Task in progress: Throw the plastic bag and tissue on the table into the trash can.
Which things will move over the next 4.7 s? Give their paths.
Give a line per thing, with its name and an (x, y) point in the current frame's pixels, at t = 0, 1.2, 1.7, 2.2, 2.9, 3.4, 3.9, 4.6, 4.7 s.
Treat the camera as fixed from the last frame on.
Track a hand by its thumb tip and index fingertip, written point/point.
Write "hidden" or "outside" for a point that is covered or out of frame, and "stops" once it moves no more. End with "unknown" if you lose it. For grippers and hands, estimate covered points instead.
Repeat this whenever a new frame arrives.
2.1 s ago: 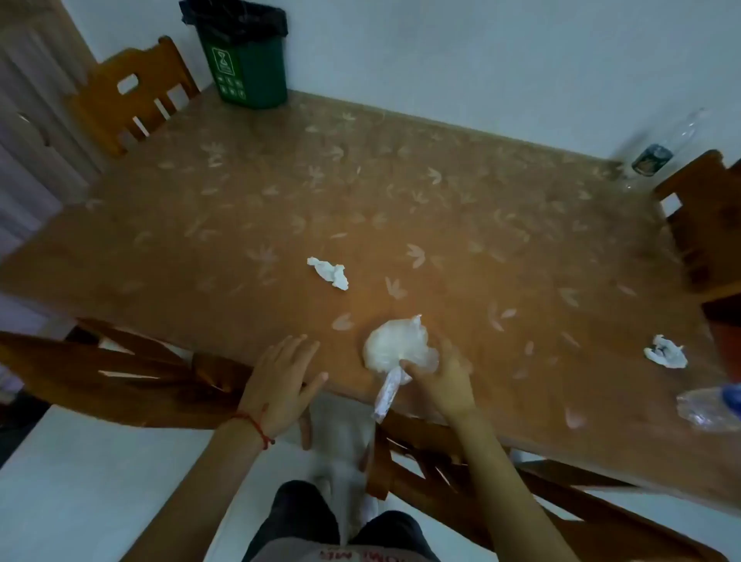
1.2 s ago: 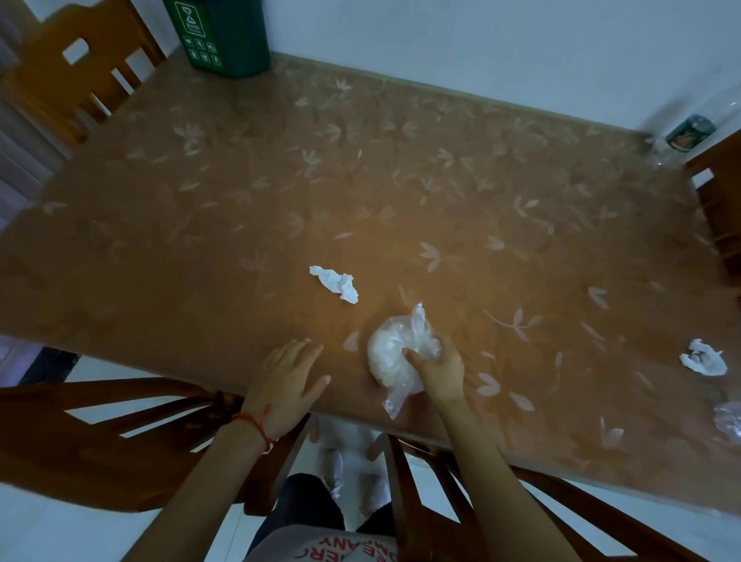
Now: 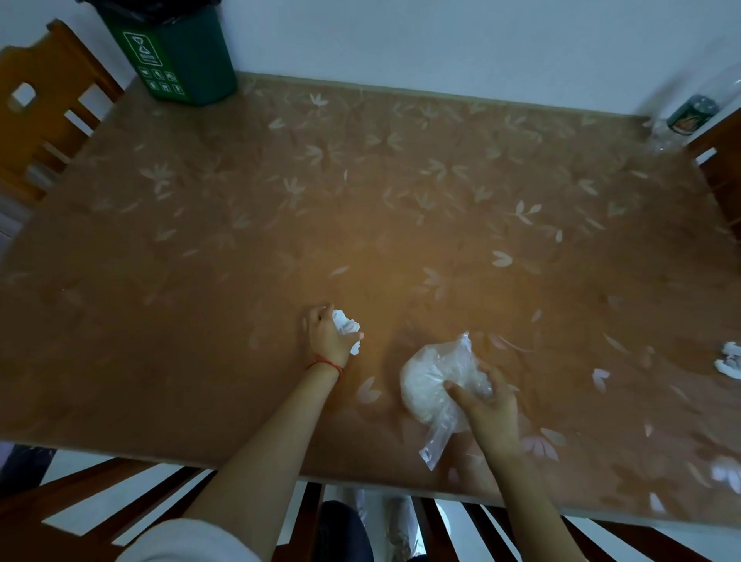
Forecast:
knotted translucent plastic bag: (441, 384) (423, 395) (391, 418) outside outside outside outside outside outside
crumpled white tissue: (346, 328) (316, 372) (252, 469) outside outside outside outside outside outside
left hand: (365, 338)/(335, 312) (309, 385)/(316, 375) (256, 473)/(245, 467) outside outside outside outside outside outside
right hand: (445, 382)/(464, 360) (431, 391)/(446, 363) (397, 422)/(406, 373) outside/(196, 528) outside outside outside outside outside

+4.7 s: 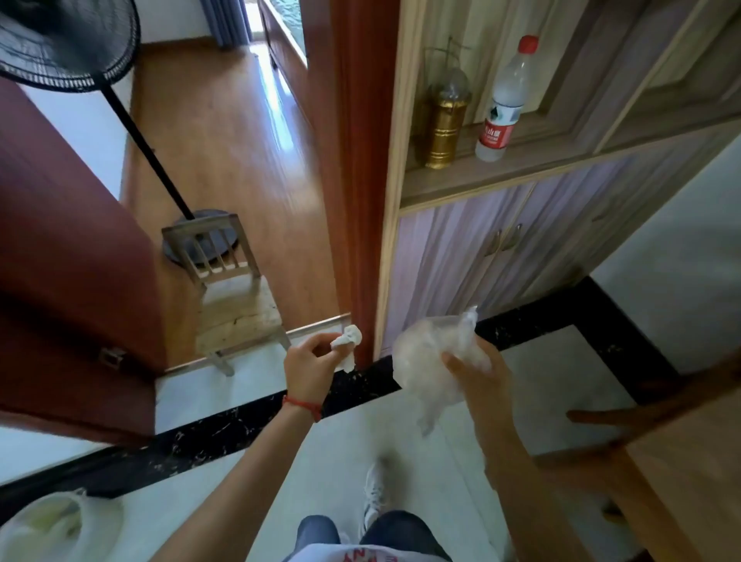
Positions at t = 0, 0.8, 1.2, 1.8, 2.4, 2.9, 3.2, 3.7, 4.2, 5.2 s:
knotted translucent plastic bag: (435, 356) (609, 339) (664, 304) outside outside outside outside outside outside outside
crumpled white tissue: (347, 342) (543, 278) (608, 248) (707, 214) outside outside outside outside outside outside
left hand: (350, 340)/(346, 338) (553, 276)/(551, 275) (616, 244)/(621, 240) (715, 210)/(725, 203) outside outside outside outside outside outside
right hand: (434, 347)/(455, 341) (621, 343)/(644, 342) (679, 307)/(707, 310) outside outside outside outside outside outside outside

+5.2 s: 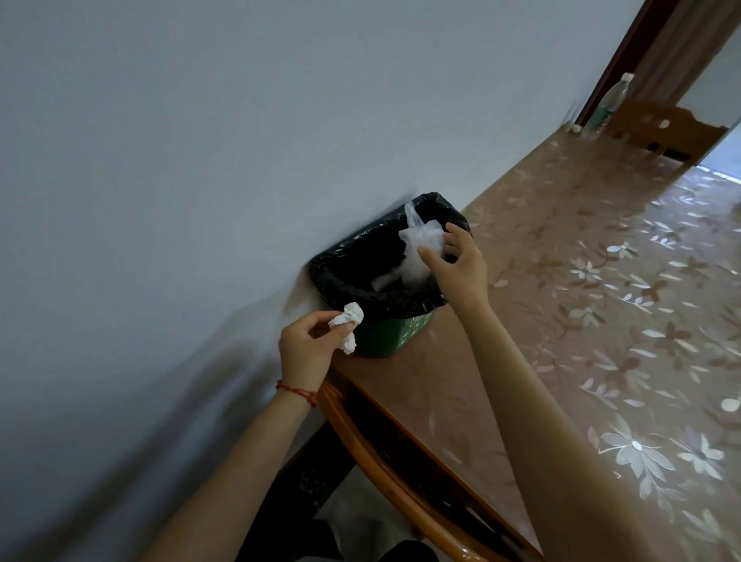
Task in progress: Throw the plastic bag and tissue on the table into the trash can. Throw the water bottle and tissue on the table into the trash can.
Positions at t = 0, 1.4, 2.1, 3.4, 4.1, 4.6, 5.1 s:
crumpled white tissue: (348, 321) (389, 277) hidden hidden hidden hidden hidden
left hand: (352, 321)/(350, 315) (389, 247)/(375, 236) (427, 356)/(423, 333) outside outside unknown
right hand: (420, 246)/(447, 223) (429, 354)/(441, 326) (466, 393)/(485, 364) outside outside unknown

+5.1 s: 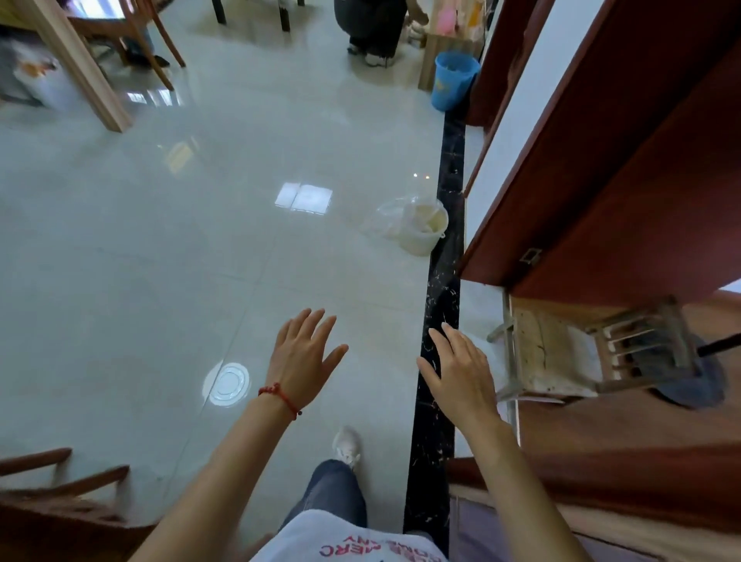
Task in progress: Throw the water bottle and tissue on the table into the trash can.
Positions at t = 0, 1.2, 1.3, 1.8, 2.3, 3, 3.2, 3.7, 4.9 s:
left hand: (347, 333)/(328, 331) (284, 158)/(273, 187) (265, 165)/(254, 194) (143, 193)/(141, 230) (19, 183)/(12, 212) outside outside outside outside
right hand: (421, 359)/(435, 330) (341, 159)/(336, 141) (320, 158)/(315, 143) (204, 165)/(195, 157) (80, 141)/(88, 145) outside outside outside outside

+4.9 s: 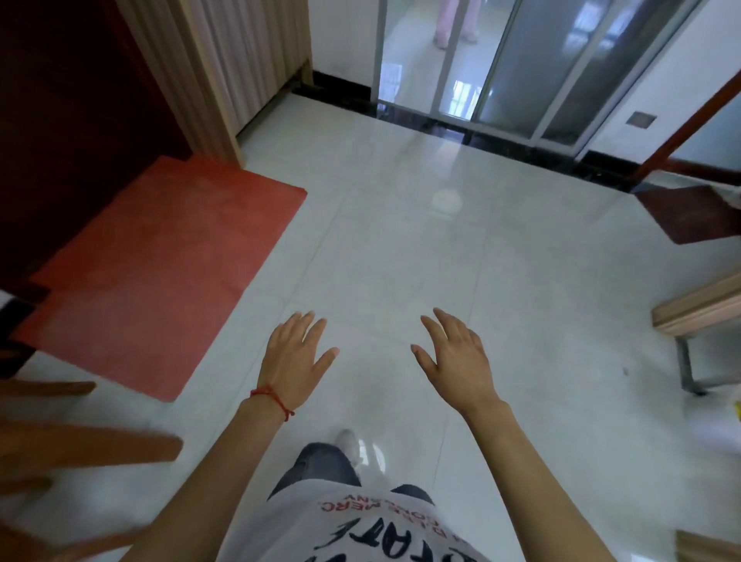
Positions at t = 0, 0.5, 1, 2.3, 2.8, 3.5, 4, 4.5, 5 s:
left hand: (338, 346)/(318, 330) (259, 269)/(243, 283) (197, 250)/(181, 276) outside outside outside outside outside outside
right hand: (416, 346)/(428, 324) (324, 249)/(331, 238) (253, 211)/(247, 195) outside outside outside outside outside outside

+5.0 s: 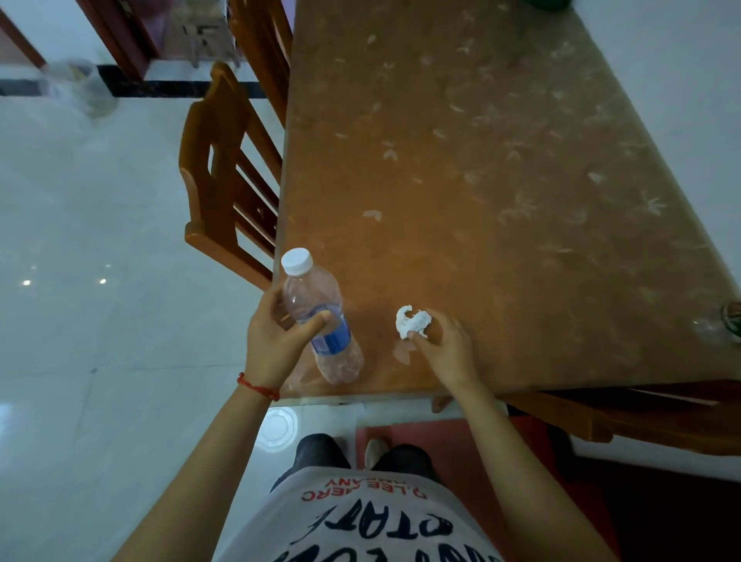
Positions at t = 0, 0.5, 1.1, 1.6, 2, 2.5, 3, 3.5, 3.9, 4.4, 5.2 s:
clear water bottle with blue label: (321, 321) (275, 343) (266, 364) (201, 424) (27, 500) outside outside outside outside (18, 73) outside
crumpled white tissue: (412, 323) (405, 317) (379, 316) (298, 334) (155, 378) (32, 384) outside (38, 201) (47, 161) (105, 69) outside
left hand: (326, 305)/(300, 275) (264, 325)/(241, 306) (248, 347)/(226, 333) (171, 418)/(134, 408) outside outside outside outside outside outside outside
right hand: (411, 332)/(422, 310) (403, 329)/(404, 309) (372, 324)/(371, 309) (288, 348)/(282, 331) (124, 401)/(120, 383) outside outside outside (5, 149)/(8, 139) (75, 55)/(75, 45) outside

